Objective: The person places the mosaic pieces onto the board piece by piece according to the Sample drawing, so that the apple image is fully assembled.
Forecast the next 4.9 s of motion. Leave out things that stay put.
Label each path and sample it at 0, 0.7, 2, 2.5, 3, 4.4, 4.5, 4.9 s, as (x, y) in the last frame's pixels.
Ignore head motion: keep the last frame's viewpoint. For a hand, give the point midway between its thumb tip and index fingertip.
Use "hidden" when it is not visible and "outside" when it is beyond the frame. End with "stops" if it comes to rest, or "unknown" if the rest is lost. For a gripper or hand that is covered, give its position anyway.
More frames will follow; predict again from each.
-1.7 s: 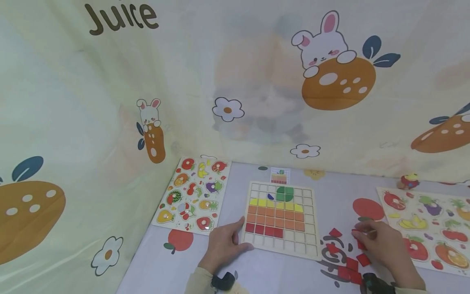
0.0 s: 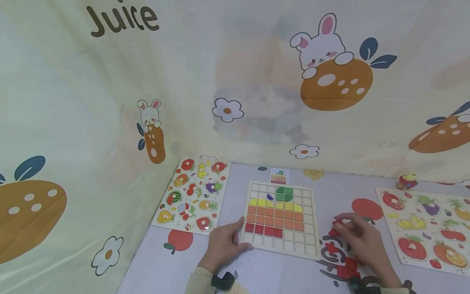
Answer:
red square tile: (338, 224) (292, 232) (288, 234) stops
red square tile: (361, 245) (361, 245) (361, 245) (361, 245) hidden (342, 231) (334, 230) (310, 233)
right hand: (339, 217) (298, 229) (286, 229) (286, 230) (332, 227) (347, 225) (339, 225) (314, 229)

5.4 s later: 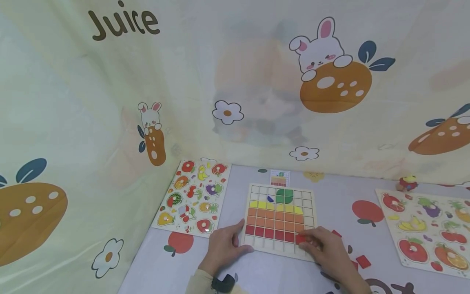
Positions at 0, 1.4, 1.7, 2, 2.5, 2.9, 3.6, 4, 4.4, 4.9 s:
red square tile: (344, 274) (344, 274) (344, 274) (344, 274) (343, 273) (342, 269) (331, 248) (304, 236) (316, 237) (329, 235)
right hand: (304, 235) (327, 237) (341, 254) (341, 262) (343, 268) (341, 268) (334, 247) (309, 231) (319, 234) (333, 236)

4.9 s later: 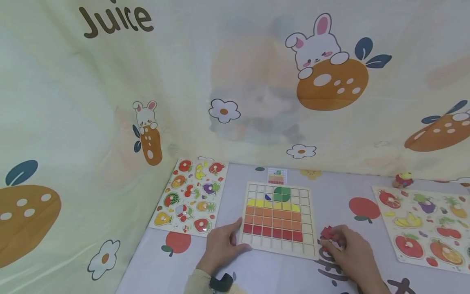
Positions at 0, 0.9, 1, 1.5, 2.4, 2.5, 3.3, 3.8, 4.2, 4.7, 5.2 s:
red quarter-circle tile: hidden hidden hidden (313, 226) (268, 228) (263, 231) (247, 239) stops
right hand: (330, 233) (329, 242) (329, 237) (319, 220) (275, 225) (269, 228) (255, 234) stops

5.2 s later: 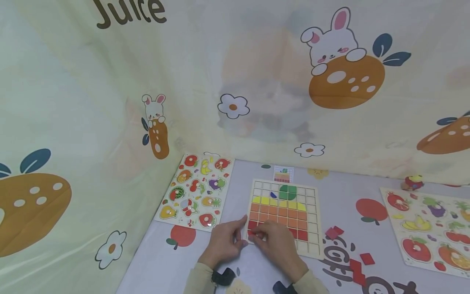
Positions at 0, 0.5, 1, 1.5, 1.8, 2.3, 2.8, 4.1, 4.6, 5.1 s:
red square tile: (331, 234) (331, 232) (331, 231) (333, 227) (337, 217) (338, 222) (335, 214) (262, 237) stops
right hand: (258, 232) (305, 220) (334, 229) (338, 226) (344, 216) (346, 217) (341, 208) (268, 235) (267, 235) (259, 234)

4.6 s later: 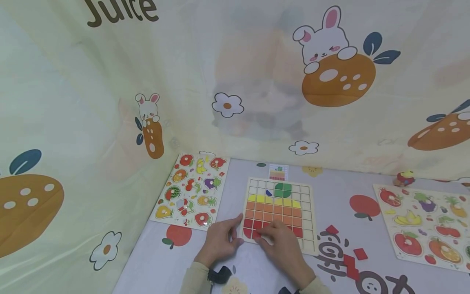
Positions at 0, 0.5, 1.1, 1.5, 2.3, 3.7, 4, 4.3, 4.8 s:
red square tile: (352, 274) (352, 274) (352, 274) (352, 274) (352, 274) (345, 225) (331, 214) (299, 222) (269, 237)
right hand: (263, 232) (255, 231) (292, 221) (337, 230) (346, 251) (348, 220) (336, 211) (306, 220) (276, 234)

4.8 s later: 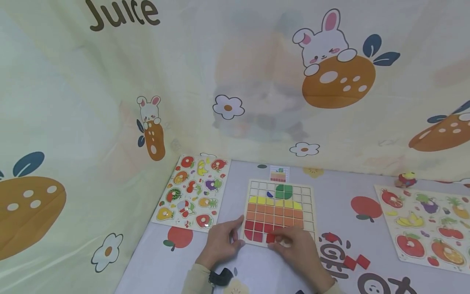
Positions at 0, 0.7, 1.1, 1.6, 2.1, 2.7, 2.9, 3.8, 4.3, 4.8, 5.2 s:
red square tile: (363, 261) (363, 261) (363, 261) (363, 261) (362, 261) (365, 256) (367, 245) (298, 233) (279, 241) stops
right hand: (277, 236) (274, 237) (284, 233) (347, 249) (356, 256) (359, 248) (362, 239) (303, 231) (283, 238) (286, 237) (289, 236)

